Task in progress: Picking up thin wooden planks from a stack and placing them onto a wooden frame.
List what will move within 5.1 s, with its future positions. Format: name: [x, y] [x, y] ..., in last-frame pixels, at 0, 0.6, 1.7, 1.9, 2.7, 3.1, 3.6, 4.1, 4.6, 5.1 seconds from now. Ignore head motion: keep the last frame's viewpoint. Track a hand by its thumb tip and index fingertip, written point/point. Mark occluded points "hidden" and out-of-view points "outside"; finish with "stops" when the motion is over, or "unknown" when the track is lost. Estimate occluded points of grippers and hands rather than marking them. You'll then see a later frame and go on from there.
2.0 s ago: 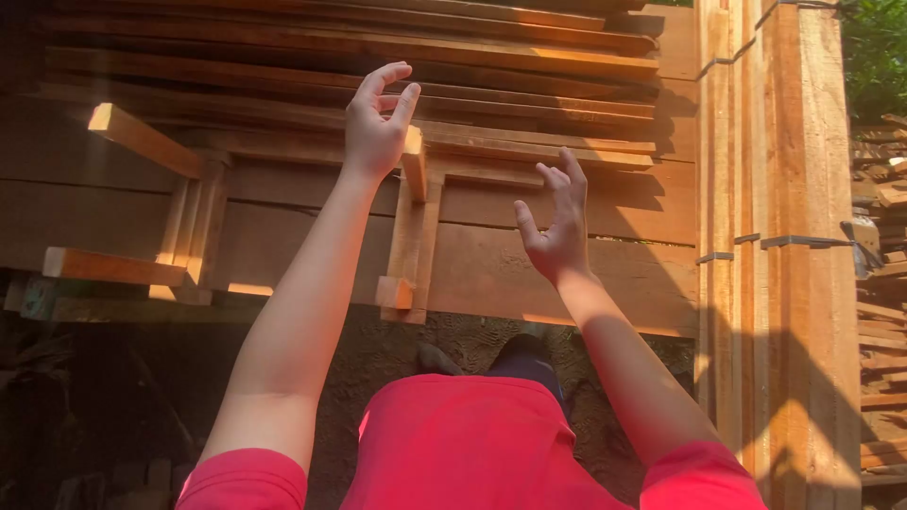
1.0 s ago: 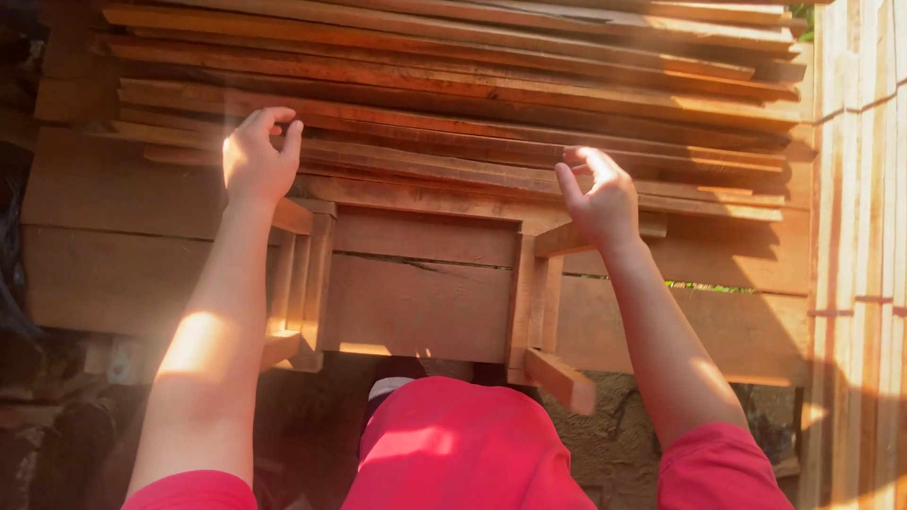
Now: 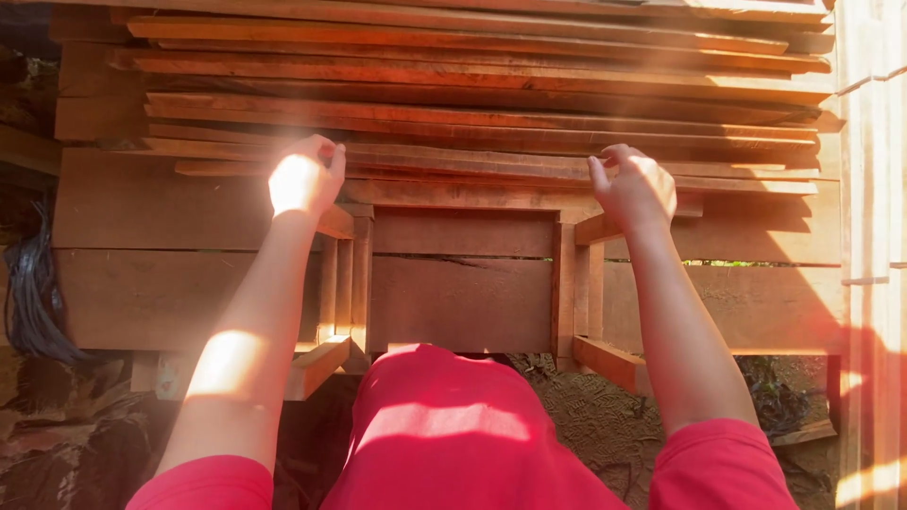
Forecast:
long pale wooden plank: hidden hidden outside outside [474, 109] [461, 237] [452, 241] [450, 253] [456, 254] [448, 263]
left hand: [344, 152]/[333, 160] [340, 155]/[338, 159] outside outside [406, 128]/[387, 96] [407, 256]/[391, 236] [409, 260]/[404, 232] [407, 264]/[405, 250] [428, 260]/[409, 248] [418, 276]/[401, 255]
right hand: [593, 164]/[607, 160] [590, 173]/[601, 171] outside [553, 2]/outside [539, 150]/[553, 124] [512, 254]/[535, 237] [496, 258]/[502, 239] [486, 266]/[492, 250] [491, 263]/[495, 247] [476, 272]/[488, 253]

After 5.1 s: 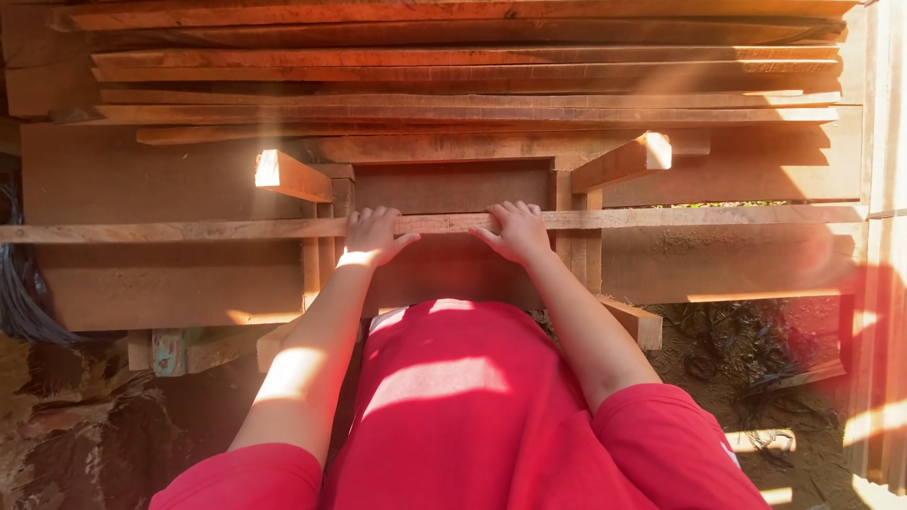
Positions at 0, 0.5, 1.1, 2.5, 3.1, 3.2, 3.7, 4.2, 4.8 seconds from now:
long pale wooden plank: [445, 224] [442, 266] [443, 288] stops
thin plank with pointed end: [453, 115] [453, 115] [453, 115] [447, 127] [446, 148] [447, 140] [453, 135] [442, 204] [438, 206]
left hand: [414, 239]/[396, 218] [411, 271]/[394, 259] [409, 296]/[395, 280] [416, 150]/[403, 118] [399, 166]/[395, 138] [393, 155]/[389, 127] [386, 165]/[376, 115] [384, 226]/[386, 195] [396, 224]/[398, 210]
right hand: [476, 231]/[487, 212] [473, 272]/[482, 254] [477, 295]/[485, 272] [489, 146]/[501, 115] [499, 157]/[502, 130] [502, 153]/[502, 118] [521, 155]/[520, 106] [503, 221]/[503, 191] [486, 219]/[484, 194]

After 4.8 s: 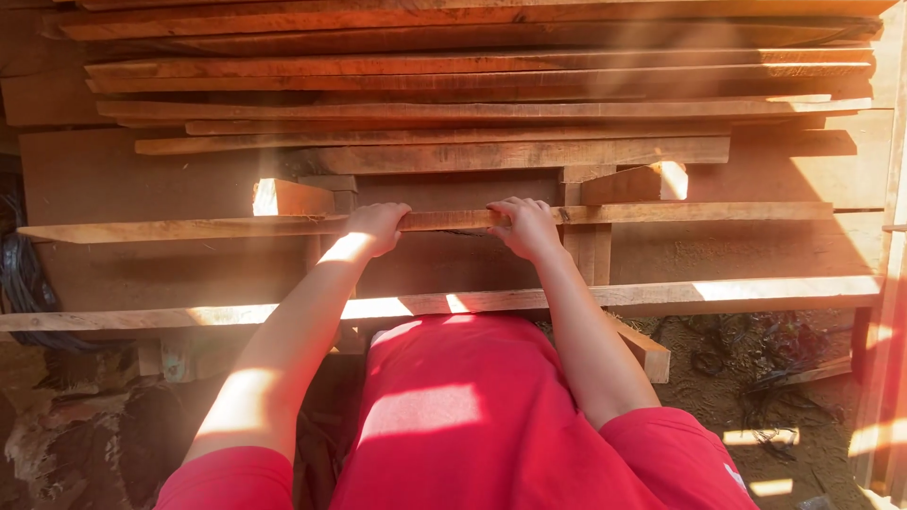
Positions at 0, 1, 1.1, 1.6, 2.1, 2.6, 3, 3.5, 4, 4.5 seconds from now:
thin plank with pointed end: [442, 220] [448, 245] [447, 250] [444, 271] [445, 290] stops
left hand: [399, 239]/[401, 223] [417, 262]/[403, 245] [423, 257]/[405, 244] [416, 277]/[408, 258] [412, 295]/[405, 279] [416, 286]/[409, 275] [413, 282]/[409, 266] [411, 280]/[409, 280] [415, 273]/[402, 272] [407, 56]/[395, 22]
right hand: [492, 234]/[490, 208] [495, 256]/[501, 234] [488, 258]/[498, 237] [482, 276]/[489, 257] [488, 291]/[492, 275] [490, 281]/[498, 272] [489, 280]/[497, 265] [489, 274]/[497, 271] [487, 239]/[492, 238] [486, 34]/outside

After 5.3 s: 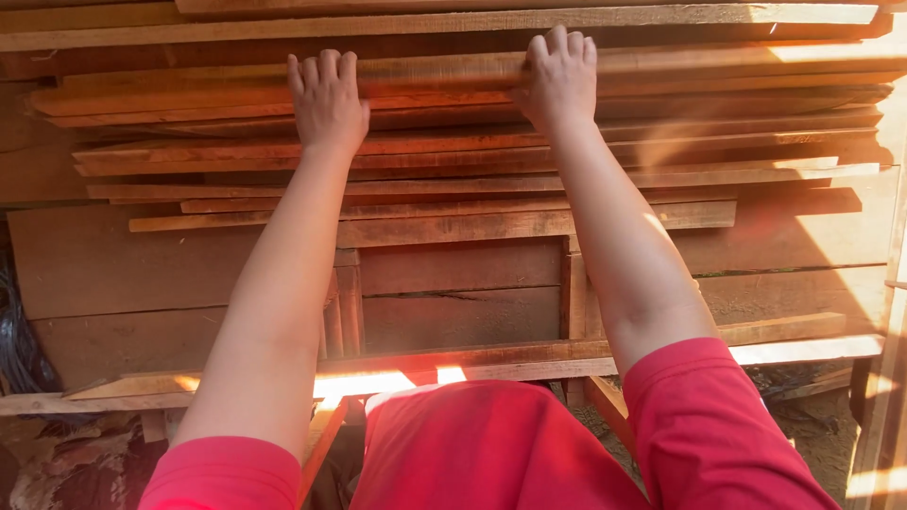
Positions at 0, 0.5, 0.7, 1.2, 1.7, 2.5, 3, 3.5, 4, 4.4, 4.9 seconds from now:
orange-brown wooden plank: [446, 72] [477, 139] [484, 169] [462, 390] [445, 293] [462, 300] [452, 335] [449, 329] stops
left hand: [357, 100]/[345, 56] [422, 175]/[409, 114] [440, 189]/[419, 126] [435, 395]/[404, 362] [427, 302]/[426, 274] [433, 289]/[421, 284] [429, 326]/[417, 320] [428, 329]/[413, 315] [421, 324]/[413, 304] stops
right hand: [511, 90]/[543, 53] [544, 169]/[559, 136] [537, 193]/[556, 166] [500, 400]/[506, 350] [473, 305]/[479, 272] [486, 278]/[500, 295] [478, 327]/[494, 317] [479, 328]/[497, 309] [482, 331]/[492, 306] [489, 324]/[493, 309] [488, 323]/[494, 306]

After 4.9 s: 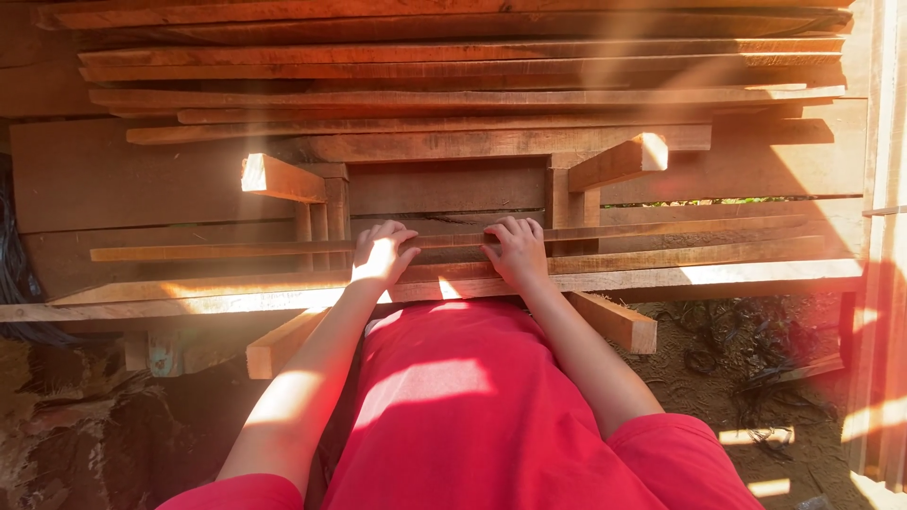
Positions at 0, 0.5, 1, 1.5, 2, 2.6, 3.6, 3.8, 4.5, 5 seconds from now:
reddish tapered wooden plank: [446, 4] [446, 4] [446, 4] [446, 4] [446, 4] [446, 4] [454, 52] [452, 75] [446, 115] [424, 262]
left hand: [417, 254]/[414, 238] [419, 261]/[412, 233] [420, 254]/[418, 245] [420, 254]/[413, 245] [423, 252]/[415, 252] [411, 93]/[405, 86] [397, 94]/[379, 58] [386, 103]/[380, 80] [382, 143]/[365, 130] [360, 278]/[356, 253]
right hand: [483, 248]/[488, 230] [474, 258]/[488, 233] [482, 245]/[482, 238] [469, 251]/[492, 246] [467, 236]/[493, 245] [493, 77]/[509, 66] [495, 94]/[509, 48] [504, 103]/[513, 83] [513, 143]/[533, 114] [482, 273]/[490, 242]

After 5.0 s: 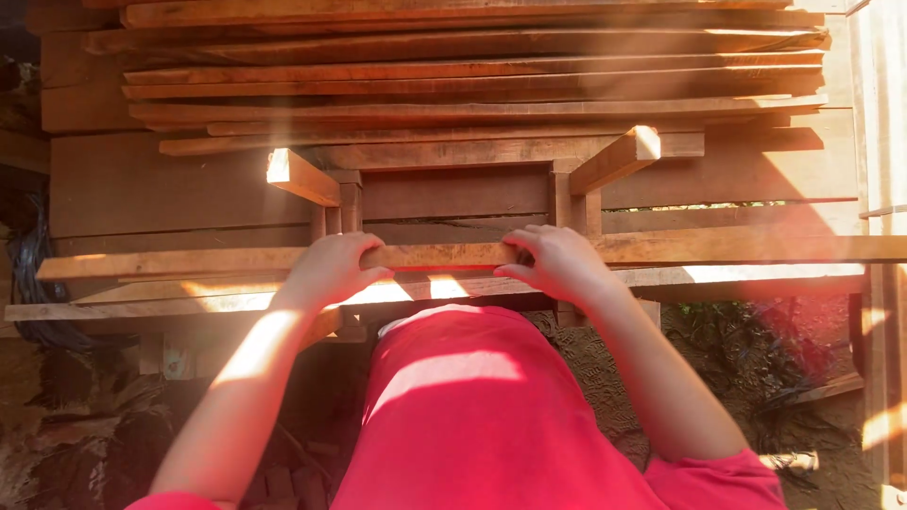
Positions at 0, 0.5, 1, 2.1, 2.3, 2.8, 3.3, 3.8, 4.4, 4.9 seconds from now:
reddish tapered wooden plank: [448, 256] [445, 298] [455, 286] [459, 285] [460, 285] [459, 279] stops
golden-brown wooden plank: [453, 6] [453, 6] [453, 6] [453, 6] [453, 6] [453, 6] [453, 6] outside [462, 14] [471, 165]
left hand: [383, 276]/[379, 253] [379, 323]/[376, 298] [399, 304]/[396, 280] [416, 301]/[409, 279] [426, 305]/[419, 280] [432, 286]/[418, 282] [437, 148]/[430, 140] [366, 42]/outside [357, 56]/[358, 31] [383, 195]/[381, 183]
right hand: [501, 271]/[507, 242] [503, 314]/[503, 281] [496, 301]/[495, 273] [506, 299]/[502, 274] [502, 298]/[501, 272] [487, 269]/[503, 272] [478, 142]/[492, 131] [522, 36]/outside [551, 67]/[566, 58] [552, 181]/[563, 164]

